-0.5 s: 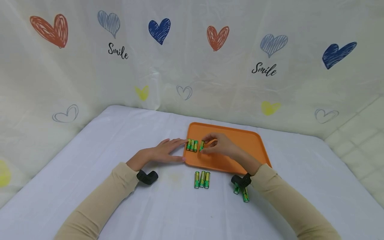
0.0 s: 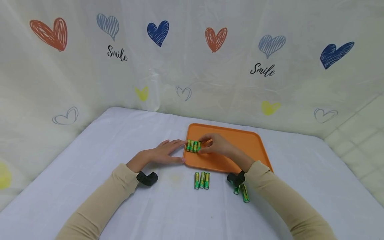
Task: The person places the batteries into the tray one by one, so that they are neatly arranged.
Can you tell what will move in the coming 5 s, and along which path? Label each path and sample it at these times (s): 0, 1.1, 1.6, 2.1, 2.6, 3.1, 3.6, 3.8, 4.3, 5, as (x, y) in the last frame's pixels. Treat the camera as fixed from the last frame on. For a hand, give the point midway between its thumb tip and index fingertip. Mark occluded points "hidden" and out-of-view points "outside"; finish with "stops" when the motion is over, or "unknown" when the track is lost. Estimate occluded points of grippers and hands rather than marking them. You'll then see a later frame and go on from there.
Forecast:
right hand: (204, 147) (205, 147) (207, 149) (207, 154) (208, 163) (211, 174) (214, 180) stops

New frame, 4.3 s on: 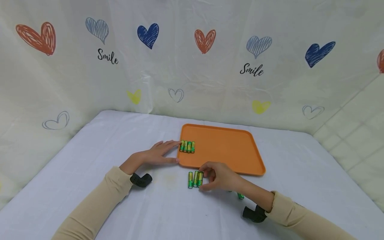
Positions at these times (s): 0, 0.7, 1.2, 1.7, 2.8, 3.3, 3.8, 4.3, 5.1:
green and yellow AA battery: (200, 179) (201, 180) (201, 177) (199, 169) (200, 153) (199, 148) (196, 147) stops
right hand: (205, 181) (206, 182) (206, 178) (205, 171) (205, 154) (204, 149) stops

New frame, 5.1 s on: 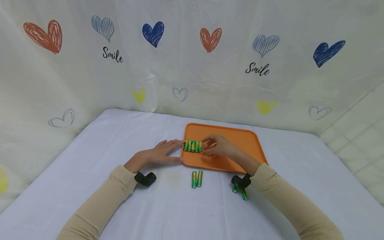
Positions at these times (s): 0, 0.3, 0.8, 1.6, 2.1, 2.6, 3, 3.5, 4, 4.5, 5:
green and yellow AA battery: (200, 179) (200, 179) (200, 179) (200, 179) (200, 179) (198, 178) (198, 178) (199, 175) (198, 168) (199, 161) (199, 154)
right hand: (207, 148) (208, 149) (209, 156) (206, 171) (205, 178) (204, 179) (204, 179) (203, 176) (203, 171) (204, 162) (204, 154)

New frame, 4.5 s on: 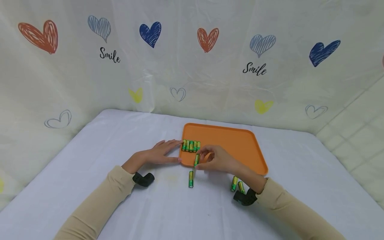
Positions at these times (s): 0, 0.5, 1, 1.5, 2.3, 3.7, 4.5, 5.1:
green and yellow AA battery: (197, 161) (197, 154) (199, 149) stops
right hand: (202, 162) (202, 154) (205, 149) (206, 146) (207, 146) (203, 157) (198, 170) (195, 179)

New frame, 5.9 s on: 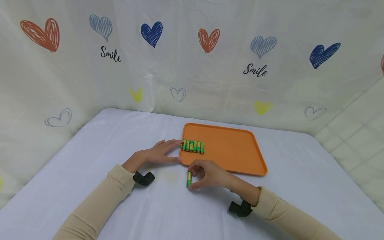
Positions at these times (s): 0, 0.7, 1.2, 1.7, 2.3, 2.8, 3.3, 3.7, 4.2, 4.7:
green and yellow AA battery: (189, 179) (190, 175) (193, 163) (198, 155) (203, 150) (211, 161) (211, 161) (211, 161) (214, 160) (211, 152)
right hand: (194, 181) (196, 176) (199, 165) (203, 155) (208, 150) (212, 149) (214, 152) (217, 156) (218, 159) (216, 152)

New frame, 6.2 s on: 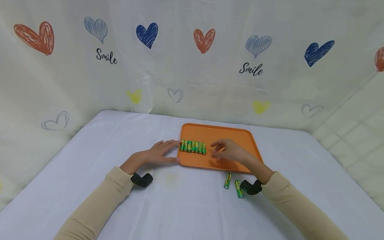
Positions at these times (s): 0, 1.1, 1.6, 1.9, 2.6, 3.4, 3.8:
green and yellow AA battery: (239, 189) (239, 189) (240, 190) (240, 188) (235, 173) (225, 157) (219, 151)
right hand: (216, 151) (239, 183) (245, 191) (244, 190) (240, 174) (230, 156) (224, 151)

